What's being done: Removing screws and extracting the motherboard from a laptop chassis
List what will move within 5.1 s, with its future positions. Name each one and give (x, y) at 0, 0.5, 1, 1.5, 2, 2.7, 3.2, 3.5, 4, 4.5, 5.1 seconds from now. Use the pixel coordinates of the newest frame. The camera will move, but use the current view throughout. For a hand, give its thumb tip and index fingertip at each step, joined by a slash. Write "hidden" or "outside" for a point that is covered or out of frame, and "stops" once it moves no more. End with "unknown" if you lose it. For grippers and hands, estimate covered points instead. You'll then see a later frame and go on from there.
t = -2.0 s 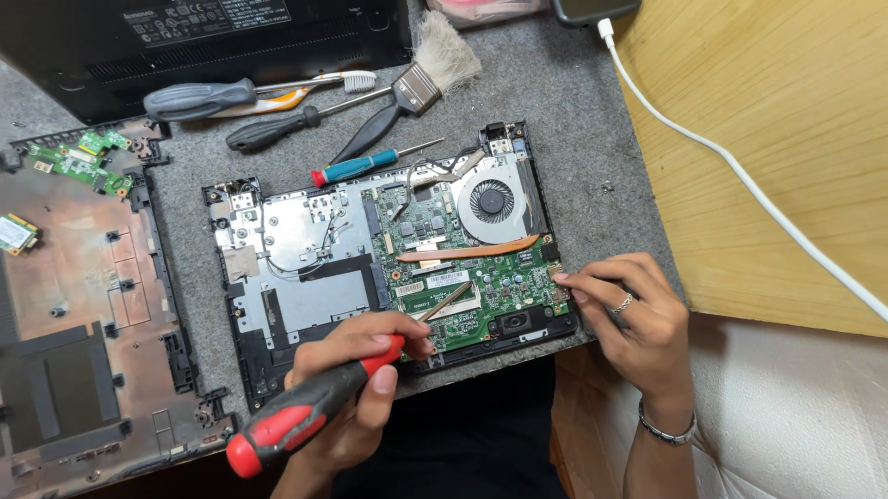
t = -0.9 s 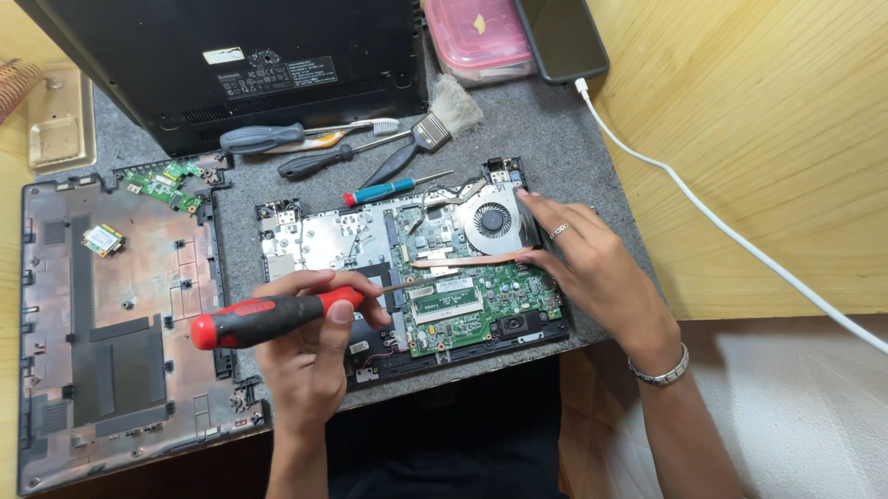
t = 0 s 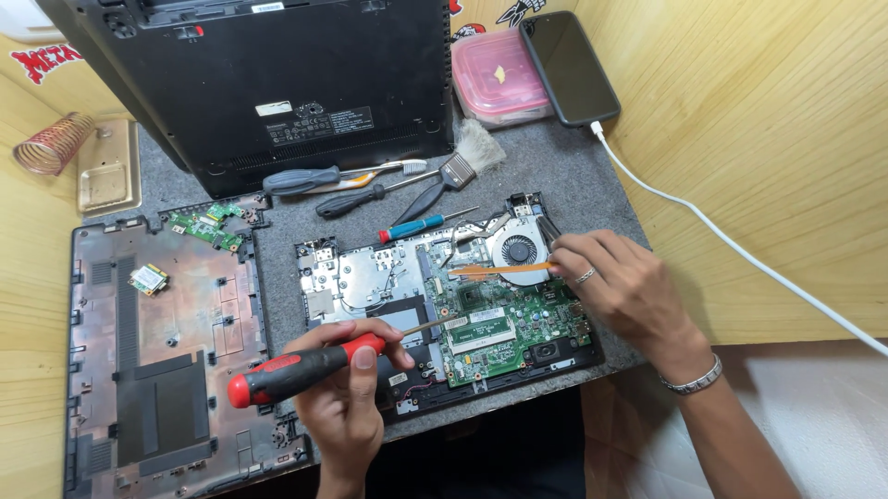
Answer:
red and black screwdriver: (322, 363) (295, 381) (294, 427) (301, 457) (285, 480) (255, 463) (323, 265) (398, 191) (421, 201) (335, 286) (327, 340)
copper heat pipe with heatsink: (513, 269) (587, 145) (404, 148) (171, 317) (164, 402) stops
thin gray laptop cable: (466, 233) (466, 233) (466, 233) (466, 233) (466, 233) (466, 233) (466, 233) (466, 233) (466, 233) (459, 226) (455, 208)
left hand: (366, 352)/(349, 336) (333, 367)/(323, 351) (329, 413)/(317, 399) (327, 448)/(317, 427) (316, 469)/(299, 451) (282, 451)/(279, 440) (389, 290)/(242, 225) (436, 217)/(379, 151) (453, 222)/(411, 169) (373, 278)/(272, 276) (336, 332)/(232, 350)
right hand: (556, 263)/(557, 256) (598, 187)/(597, 184) (444, 182)/(440, 173) (189, 318)/(199, 323) (175, 408)/(194, 407) (285, 280)/(274, 285) (547, 242)/(533, 239) (540, 249)/(528, 239) (539, 250)/(526, 240) (469, 227)/(442, 209) (465, 208)/(459, 198)

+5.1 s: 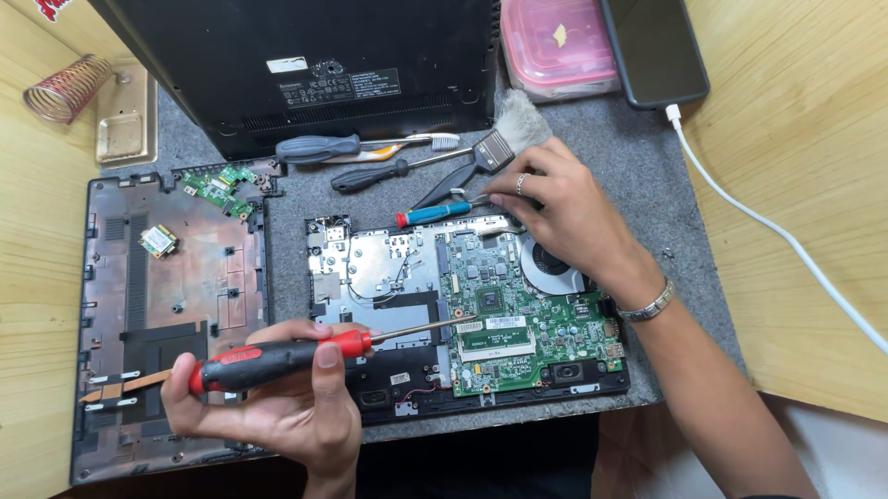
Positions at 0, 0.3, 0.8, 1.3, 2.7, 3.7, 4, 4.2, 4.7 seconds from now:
red and black screwdriver: (305, 353) (305, 355) (308, 358) (369, 301) (639, 244) (700, 245) (753, 267) (703, 231) (730, 242)
thin gray laptop cable: (479, 200) (500, 222) (492, 204) stops
left hand: (317, 343)/(192, 361) (317, 345)/(194, 356) (320, 342)/(198, 360) (417, 297)/(287, 294) (642, 281)/(671, 204) (645, 274)/(790, 194) (652, 290)/(836, 262) (651, 260)/(793, 226) (720, 290)/(795, 187)
right hand: (490, 201)/(484, 190) (509, 238)/(501, 212) (495, 220)/(503, 215) (525, 250)/(516, 237) (621, 284)/(618, 275) (621, 285)/(640, 273) (643, 284)/(669, 331) (649, 286)/(685, 325) (609, 290)/(641, 258)

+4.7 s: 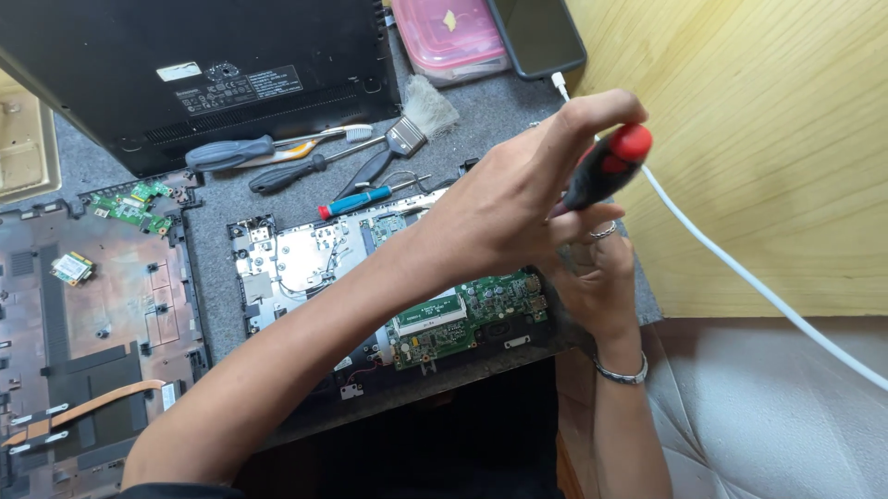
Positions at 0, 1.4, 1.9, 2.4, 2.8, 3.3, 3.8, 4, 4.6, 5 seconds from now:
red and black screwdriver: (597, 177) (549, 174) (487, 151) (233, 370) (241, 381) (248, 385) (248, 381) (298, 355) (535, 175) (539, 169)
left hand: (604, 224)/(628, 118) (592, 230)/(529, 204) (575, 190)/(486, 190) (300, 327)/(296, 340) (281, 338)/(286, 351) (291, 341)/(294, 353) (296, 345)/(293, 343) (386, 331)/(359, 316) (585, 216)/(518, 211) (590, 212)/(518, 202)
right hand: (532, 249)/(554, 215) (552, 236)/(544, 220) (545, 233)/(534, 231) (534, 257)/(521, 253) (530, 251)/(521, 254) (533, 255)/(525, 251) (536, 257)/(532, 253) (538, 258)/(534, 251) (546, 259)/(531, 248) (547, 257)/(532, 248)

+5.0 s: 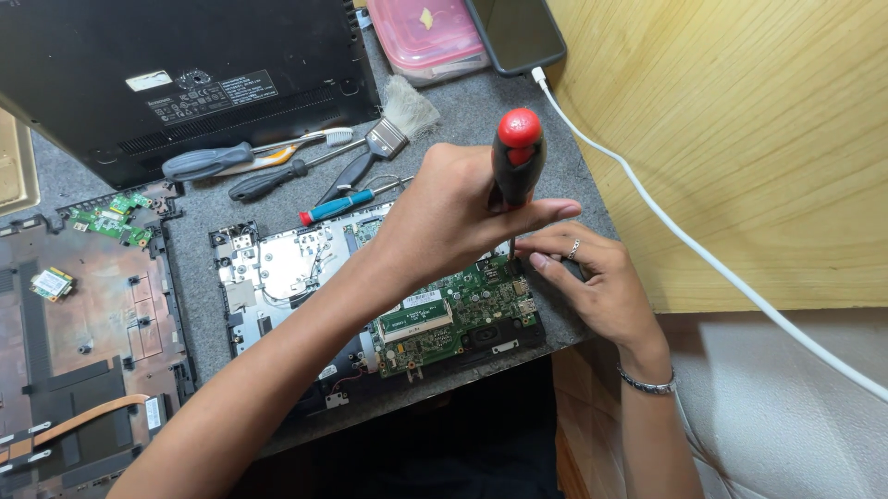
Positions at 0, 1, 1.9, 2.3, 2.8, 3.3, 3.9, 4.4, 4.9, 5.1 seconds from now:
red and black screwdriver: (516, 169) (539, 180) (461, 138) (342, 165) (224, 434) (258, 455) (239, 415) (261, 439) (261, 460) (251, 458)
left hand: (570, 212)/(497, 204) (564, 249)/(590, 179) (516, 208)/(489, 188) (415, 235)/(385, 221) (254, 398)/(232, 386) (275, 451)/(271, 410) (258, 399)/(270, 382) (289, 429)/(293, 405) (269, 444)/(286, 427) (255, 457)/(282, 430)
right hand: (533, 258)/(518, 249) (520, 242)/(502, 243) (522, 252)/(511, 231) (466, 265)/(471, 264) (184, 284)/(183, 279) (116, 348)/(119, 339) (356, 177)/(361, 176) (382, 202)/(383, 196) (346, 197)/(354, 199) (368, 178)/(375, 183)

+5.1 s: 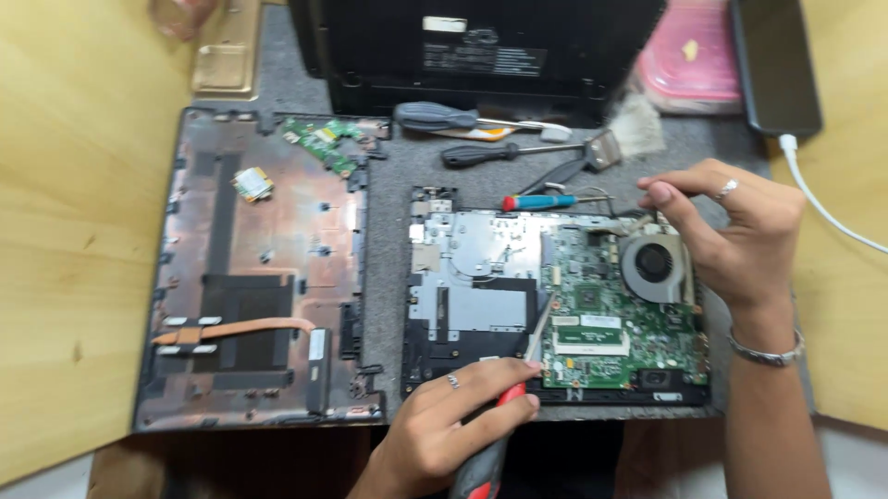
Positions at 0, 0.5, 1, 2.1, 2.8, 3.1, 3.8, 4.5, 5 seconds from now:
red and black screwdriver: (499, 423) (508, 388) (503, 389) (509, 395) (501, 395) (493, 400) (468, 410) (442, 261) (442, 259)
green laptop motherboard: (604, 313) (604, 313) (604, 313) (604, 313) (594, 312) (598, 315) (633, 313) (607, 167) (578, 163)
left hand: (515, 424)/(529, 404) (527, 411)/(550, 386) (525, 403)/(545, 381) (530, 407)/(544, 393) (525, 406)/(537, 391) (524, 412)/(530, 398) (495, 426)/(500, 405) (521, 244)/(516, 221) (514, 230)/(513, 213)
right hand: (650, 182)/(649, 189) (797, 304)/(787, 300) (755, 287)/(756, 277) (759, 281)/(759, 284) (690, 337)/(688, 299) (699, 321)/(703, 304) (720, 344)/(772, 293) (740, 188)/(823, 144) (663, 207)/(683, 153)

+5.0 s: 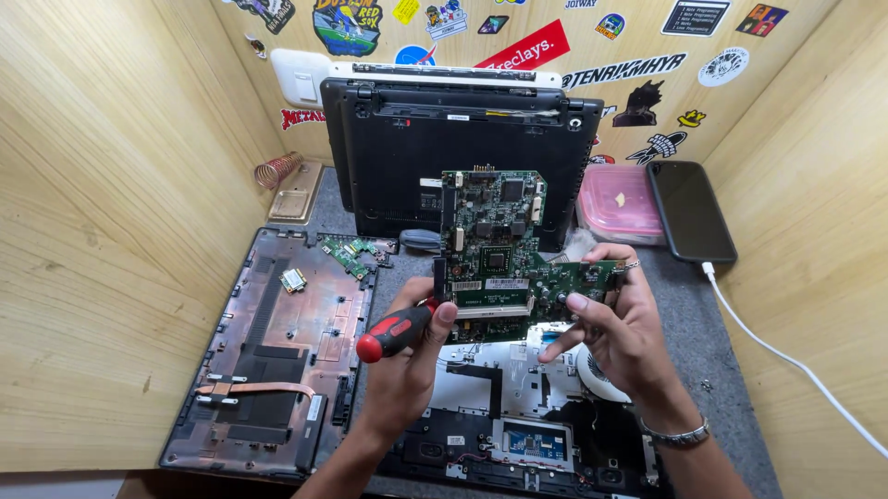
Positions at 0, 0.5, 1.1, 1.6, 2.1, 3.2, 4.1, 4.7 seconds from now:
red and black screwdriver: (402, 328) (402, 330) (333, 310) (281, 241) (351, 270) (462, 271) stops
green laptop motherboard: (511, 270) (503, 266) (570, 229) (549, 238) (584, 222) (566, 235) (468, 286) (263, 361)
left hand: (448, 308)/(457, 301) (440, 307)/(439, 277) (379, 286)/(370, 277) (311, 243)/(305, 235) (368, 273)/(324, 250) (459, 250)/(454, 241) (426, 311)/(431, 273) (254, 411)/(184, 402)
right hand: (572, 304)/(586, 266) (562, 304)/(582, 268) (617, 273)/(640, 246) (597, 279)/(622, 249) (628, 270)/(656, 241) (614, 274)/(637, 246) (545, 297)/(546, 252) (573, 274)/(580, 248)

